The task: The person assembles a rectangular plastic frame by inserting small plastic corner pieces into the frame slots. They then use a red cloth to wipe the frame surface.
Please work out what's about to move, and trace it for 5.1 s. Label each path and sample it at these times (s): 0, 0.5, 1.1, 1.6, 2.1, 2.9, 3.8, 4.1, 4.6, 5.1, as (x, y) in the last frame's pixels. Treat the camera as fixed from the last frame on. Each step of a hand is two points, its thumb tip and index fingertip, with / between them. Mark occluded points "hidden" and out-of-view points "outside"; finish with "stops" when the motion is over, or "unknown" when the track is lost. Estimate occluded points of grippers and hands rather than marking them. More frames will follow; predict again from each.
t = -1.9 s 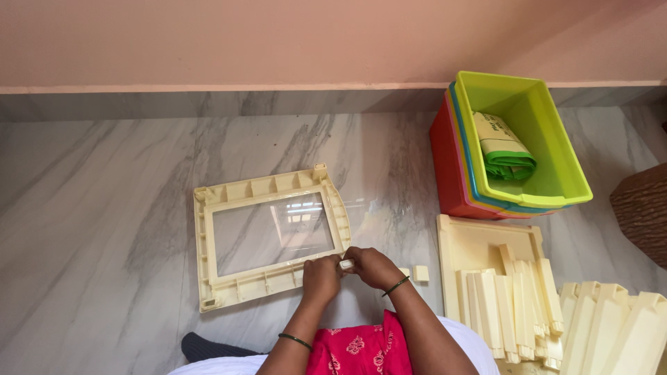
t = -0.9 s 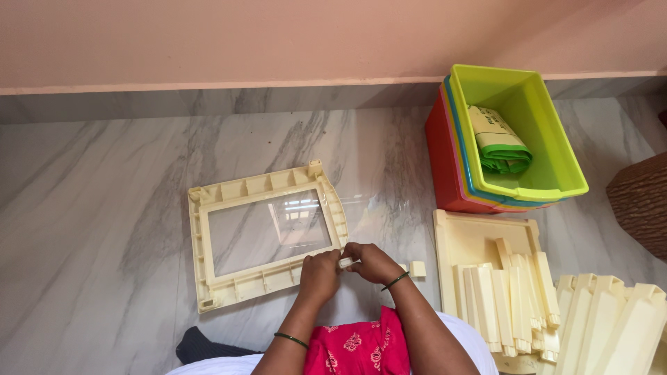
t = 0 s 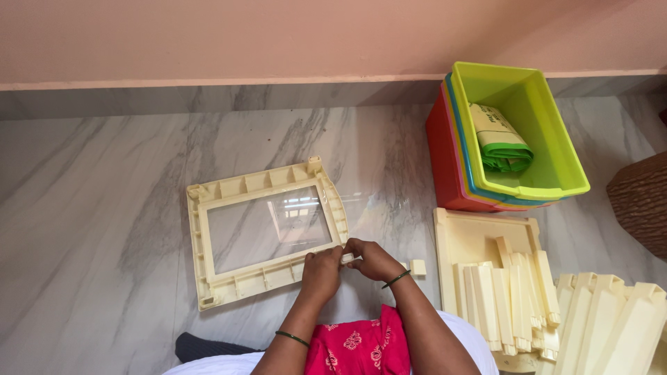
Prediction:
cream plastic frame with clear panel: (267, 231) (268, 236) (266, 236) (266, 236) (266, 236) (268, 241) (293, 209) (291, 211) (292, 215) (302, 208)
small cream plastic corner piece: (348, 258) (347, 254) (380, 256) hidden hidden hidden hidden hidden hidden hidden
small cream plastic corner piece: (315, 164) (315, 164) (315, 164) (315, 164) (315, 164) (317, 173) (365, 181) (366, 187) (369, 193) (379, 209)
left hand: (338, 264)/(340, 256) (339, 262)/(339, 258) (378, 275)/(373, 248) (383, 297)/(374, 262) (381, 297)/(376, 265) (353, 275)/(336, 249) (344, 284)/(344, 261) (350, 279)/(341, 252) (341, 272)/(339, 252) (341, 271)/(340, 248)
right hand: (347, 265)/(344, 252) (346, 260)/(347, 248) (380, 259)/(377, 244) (378, 269)/(373, 266) (377, 268)/(377, 261) (353, 263)/(345, 246) (358, 262)/(351, 256) (352, 262)/(344, 259) (367, 253)/(357, 238) (363, 252)/(355, 243)

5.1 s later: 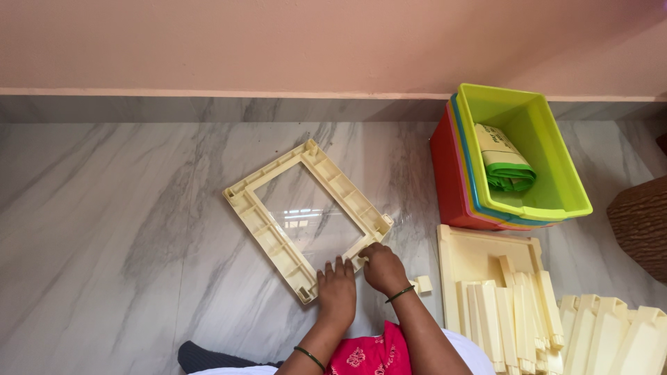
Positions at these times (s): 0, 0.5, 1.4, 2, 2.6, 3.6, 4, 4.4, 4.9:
cream plastic frame with clear panel: (308, 219) (303, 222) (296, 226) (290, 228) (288, 238) (282, 236) (282, 236) (277, 237) (275, 238)
small cream plastic corner piece: (387, 222) (380, 233) (369, 248) (358, 260) (356, 277) (346, 283) stops
left hand: (346, 282)/(345, 259) (340, 282)/(337, 269) (340, 284)/(340, 263) (331, 288)/(331, 275) (341, 305)/(343, 280) (344, 291)/(340, 275) stops
right hand: (368, 264)/(361, 255) (361, 272)/(354, 267) (359, 273)/(348, 268) (345, 292)/(341, 281) (360, 286)/(351, 267) (347, 293)/(346, 277) (347, 295)/(344, 277) (346, 291)/(344, 275) (344, 291)/(342, 270)

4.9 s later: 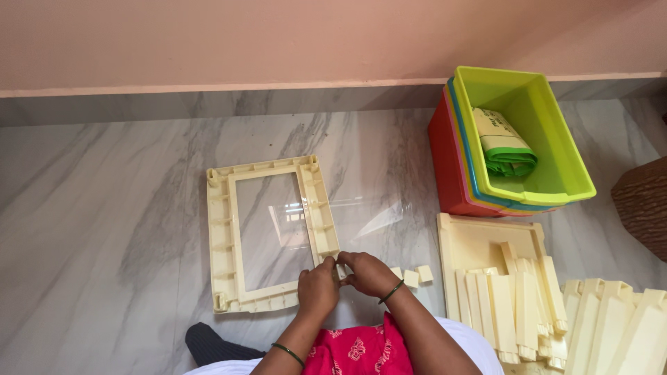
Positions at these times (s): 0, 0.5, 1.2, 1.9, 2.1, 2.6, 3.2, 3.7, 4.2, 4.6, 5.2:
small cream plastic corner piece: (342, 271) (342, 270) (344, 269) (381, 266) (399, 269) hidden hidden (411, 276) stops
red and black cloth-like item: hidden hidden hidden hidden hidden hidden hidden hidden outside outside (505, 372)
left hand: (340, 280)/(333, 269) (338, 279)/(334, 265) (340, 277)/(336, 266) (382, 280)/(378, 256) (393, 283)/(392, 263) (406, 292)/(401, 269) (400, 284)/(395, 264) (496, 344)/(498, 320) outside outside outside/(491, 359)
right hand: (342, 283)/(340, 262) (343, 281)/(342, 261) (344, 280)/(343, 260) (377, 275)/(387, 260) (400, 278)/(401, 259) (408, 284)/(407, 270) (399, 274)/(402, 260) (512, 340)/(508, 311) outside outside outside/(505, 370)

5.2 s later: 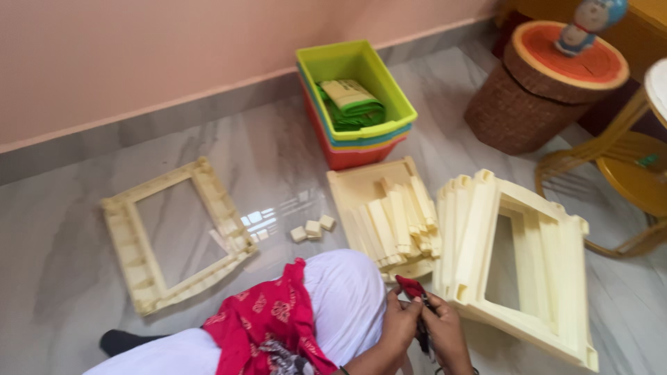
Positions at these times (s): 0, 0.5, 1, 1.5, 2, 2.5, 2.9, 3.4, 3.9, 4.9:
cream plastic frame with clear panel: (179, 232) (179, 232) (202, 237) (210, 233) (175, 204) (208, 208) (229, 204) (226, 206) (224, 206) (216, 204)
red and black cloth-like item: (414, 295) (314, 257) (228, 257) (233, 264) (214, 248) (219, 245) (248, 247) (250, 232) (246, 238) (243, 241)
left hand: (418, 300)/(404, 288) (316, 262)/(316, 257) (238, 285)/(230, 277) (237, 286)/(238, 275) (241, 249)/(224, 231) (231, 257)/(222, 245) (265, 269)/(266, 265) (216, 265)/(211, 251) (223, 263)/(220, 248) (235, 247)/(233, 244)
right hand: (421, 303)/(415, 294) (334, 278)/(322, 253) (249, 264)/(230, 254) (253, 270)/(241, 260) (233, 251)/(213, 243) (239, 252)/(219, 233) (268, 254)/(242, 237) (259, 240)/(251, 228) (252, 257)/(236, 244) (241, 235)/(247, 228)

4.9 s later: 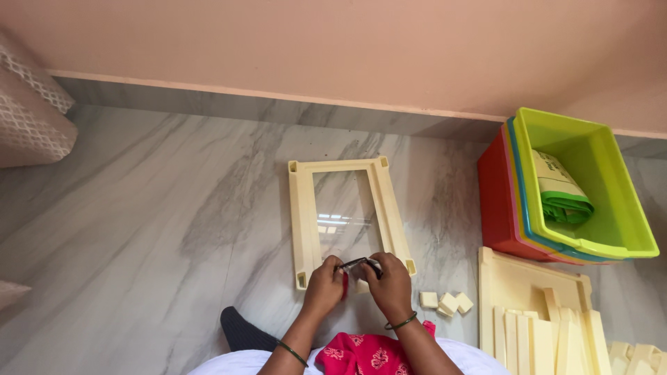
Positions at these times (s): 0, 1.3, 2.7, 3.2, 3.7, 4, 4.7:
red and black cloth-like item: (354, 268) (331, 276) (344, 281) (345, 294) (346, 282) (351, 298) (357, 285)
left hand: (341, 269)/(340, 265) (327, 282)/(322, 250) (327, 282)/(327, 268) (332, 289)/(333, 276) (330, 288)/(331, 272) (334, 292)/(339, 278) (337, 291)/(347, 271)
right hand: (363, 265)/(371, 260) (349, 284)/(336, 276) (358, 284)/(344, 281) (360, 295)/(345, 296) (360, 285)/(349, 284) (363, 295)/(352, 302) (368, 288)/(360, 287)

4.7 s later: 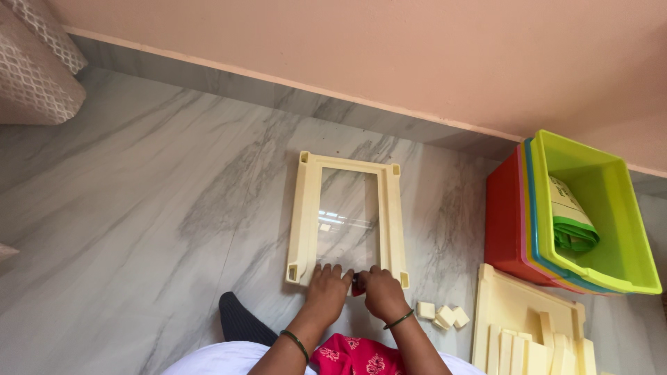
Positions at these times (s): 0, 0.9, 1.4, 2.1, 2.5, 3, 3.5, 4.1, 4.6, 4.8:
cream plastic frame with clear panel: (348, 219) (345, 220) (346, 219) (338, 218) (337, 218) stops
red and black cloth-like item: (359, 284) (360, 291) (371, 286) (379, 277) (386, 278) (384, 283) (379, 281) (358, 285) (360, 267) (356, 278)
left hand: (338, 288)/(350, 270) (338, 297)/(349, 284) (351, 301)/(363, 287) (337, 289)/(342, 268) (346, 296)/(358, 272) (356, 307)/(373, 282) (350, 292)/(355, 272) (341, 288)/(342, 278) (339, 284)/(338, 274) (342, 293)/(344, 272)
right hand: (369, 289)/(361, 287) (368, 296)/(359, 292) (375, 289)/(375, 284) (380, 275)/(385, 276) (395, 285)/(386, 279) (391, 296)/(384, 277) (388, 282)/(384, 282) (362, 288)/(363, 284) (368, 271)/(363, 267) (364, 280)/(358, 280)

